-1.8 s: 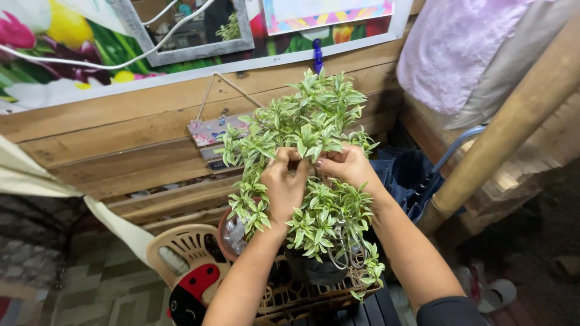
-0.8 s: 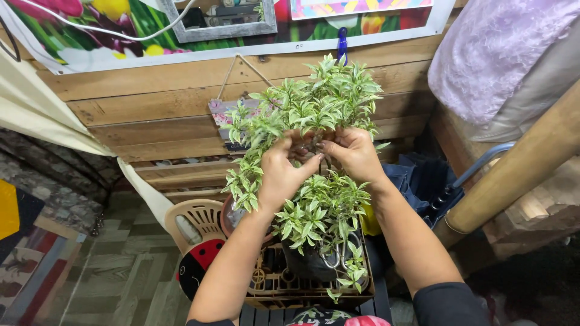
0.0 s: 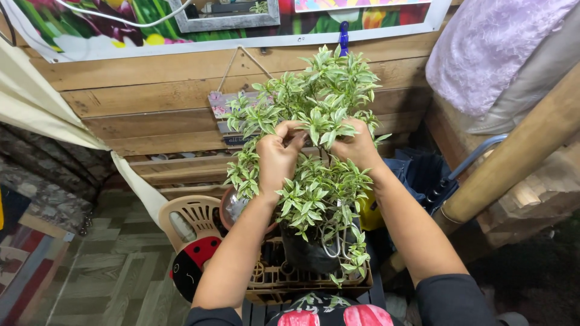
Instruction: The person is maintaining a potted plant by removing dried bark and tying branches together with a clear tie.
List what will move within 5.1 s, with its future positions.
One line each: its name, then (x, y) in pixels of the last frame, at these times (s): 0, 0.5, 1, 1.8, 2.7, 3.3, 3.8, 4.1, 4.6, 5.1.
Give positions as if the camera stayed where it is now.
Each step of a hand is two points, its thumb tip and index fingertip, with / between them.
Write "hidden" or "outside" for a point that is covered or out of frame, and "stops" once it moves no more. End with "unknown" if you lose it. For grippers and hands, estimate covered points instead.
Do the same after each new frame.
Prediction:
left hand: (304, 136)/(307, 126) (301, 144)/(312, 126) (310, 140)/(320, 127) (303, 137)/(299, 134) (313, 142)/(308, 141) (312, 143)/(314, 142) (307, 141)/(303, 148) (308, 142)/(305, 148) (308, 139)/(304, 138) (308, 139)/(306, 128)
right hand: (324, 140)/(322, 130) (322, 128)/(327, 113) (318, 131)/(338, 119) (323, 152)/(318, 139) (315, 147)/(318, 130) (314, 150)/(318, 132) (327, 151)/(316, 134) (319, 148)/(316, 132) (321, 144)/(320, 134) (331, 138)/(326, 131)

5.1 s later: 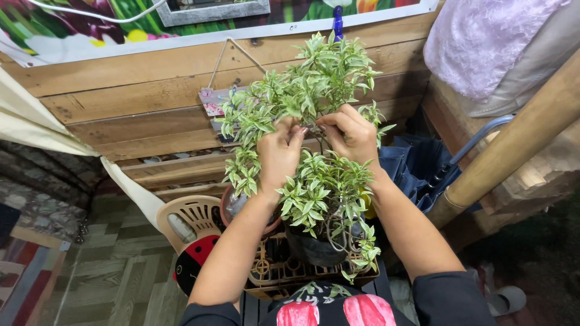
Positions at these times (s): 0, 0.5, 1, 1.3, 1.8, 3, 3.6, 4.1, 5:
left hand: (304, 129)/(301, 118) (301, 131)/(304, 133) (305, 132)/(302, 138) (308, 131)/(310, 128) (304, 127)/(300, 111) (317, 133)/(316, 119) (313, 128)/(315, 125) (306, 124)/(309, 123) (308, 123)/(310, 120)
right hand: (328, 126)/(323, 119) (323, 128)/(319, 120) (331, 127)/(324, 118) (332, 124)/(330, 111) (327, 130)/(325, 118) (316, 134)/(316, 117) (321, 134)/(322, 125) (337, 133)/(316, 123) (330, 136)/(316, 125)

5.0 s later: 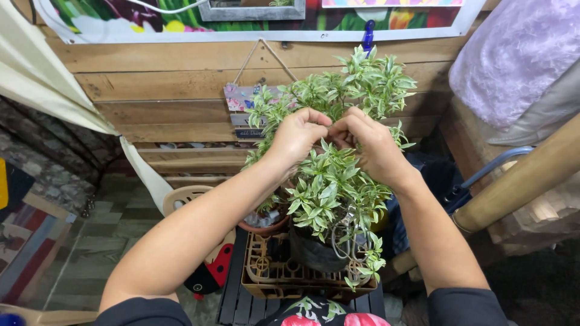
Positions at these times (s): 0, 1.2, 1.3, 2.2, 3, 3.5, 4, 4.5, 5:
right hand: (348, 145)/(335, 133) (337, 144)/(337, 135) (337, 141)/(338, 136) (327, 150)/(336, 131) (333, 143)/(337, 125) (354, 141)/(344, 115) (343, 138)/(341, 129) (344, 131)/(345, 119) (349, 126)/(347, 117)

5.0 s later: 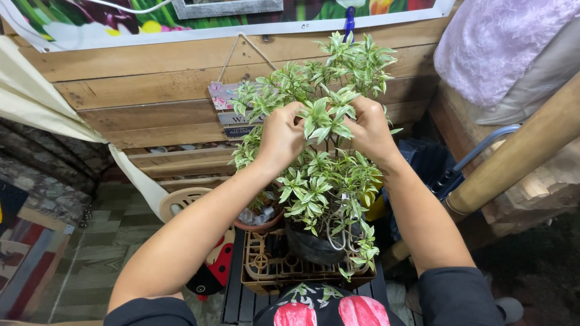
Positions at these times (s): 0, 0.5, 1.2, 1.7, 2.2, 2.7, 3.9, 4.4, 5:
variegated potted plant: (322, 152) (323, 152) (324, 153) (329, 156) (333, 158) (332, 159) (330, 158) (331, 158) (340, 151)
left hand: (306, 119)/(310, 122) (309, 130)/(308, 125) (307, 142)/(311, 135) (322, 176)/(344, 159) (299, 153)/(320, 124) (316, 145)/(321, 127) (319, 148)/(323, 130) (315, 148)/(318, 132) (305, 147)/(318, 129)
right hand: (332, 114)/(329, 106) (339, 114)/(334, 109) (347, 118)/(343, 101) (337, 137)/(340, 114) (359, 124)/(366, 100) (357, 139)/(355, 112) (334, 130)/(333, 121) (341, 136)/(338, 126) (341, 129)/(341, 111)

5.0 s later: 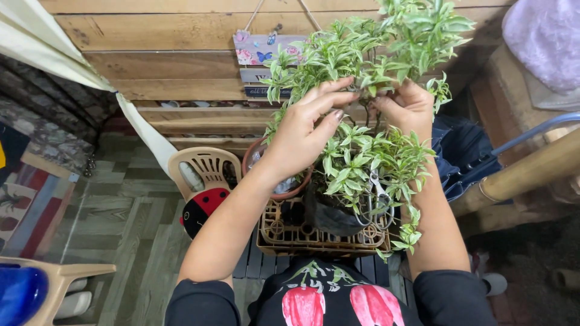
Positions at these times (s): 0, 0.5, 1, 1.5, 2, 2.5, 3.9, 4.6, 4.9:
variegated potted plant: (362, 122) (359, 125) (369, 138) stops
brown bark chunk: hidden (271, 160) (261, 138) (247, 108) (417, 91) (415, 90) (415, 97) (417, 100) (423, 92)
left hand: (338, 116)/(356, 96) (253, 138)/(258, 130) (279, 156)/(273, 155) (231, 113)/(213, 97) (404, 84)/(401, 47) (393, 115)/(419, 60) (407, 124)/(424, 74) (403, 124)/(425, 72) (411, 115)/(438, 66)
right hand: (373, 98)/(377, 77) (381, 99)/(380, 84) (359, 210)/(356, 195) (371, 207)/(376, 193) (395, 121)/(440, 94) (428, 121)/(445, 90) (434, 107)/(430, 97) (433, 106)/(440, 89) (437, 100)/(445, 87)

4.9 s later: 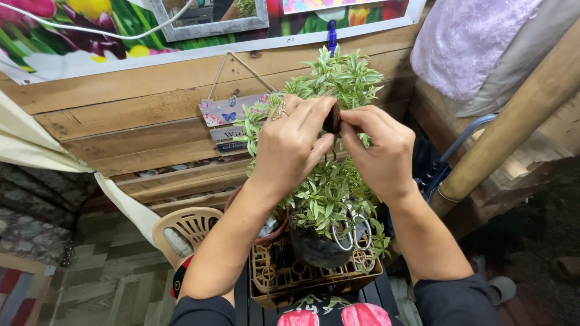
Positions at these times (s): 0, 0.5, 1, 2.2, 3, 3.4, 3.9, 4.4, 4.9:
variegated potted plant: (326, 168) (326, 168) (326, 168) (326, 168) (326, 168) (326, 168) (303, 169) (308, 173) (310, 173)
brown bark chunk: (333, 119) (334, 120) (324, 115) hidden (239, 219) hidden hidden hidden hidden
thin bark strip: hidden (345, 119) (344, 119) (394, 154) (376, 148) (340, 150) (325, 147) (323, 156) (321, 154)
left hand: (329, 137)/(331, 98) (332, 139)/(331, 100) (325, 135)/(320, 97) (261, 200)/(255, 195) (206, 197)/(195, 202) (324, 182)/(336, 171) (295, 139)/(296, 135) (314, 153)/(309, 148) (317, 151)/(312, 148)
right hand: (345, 123)/(345, 112) (354, 116)/(349, 107) (363, 110)/(357, 109) (398, 158)/(396, 156) (384, 152)/(381, 146) (349, 148)/(345, 144) (336, 146)/(331, 140) (329, 159)/(325, 152) (330, 150)/(327, 142)

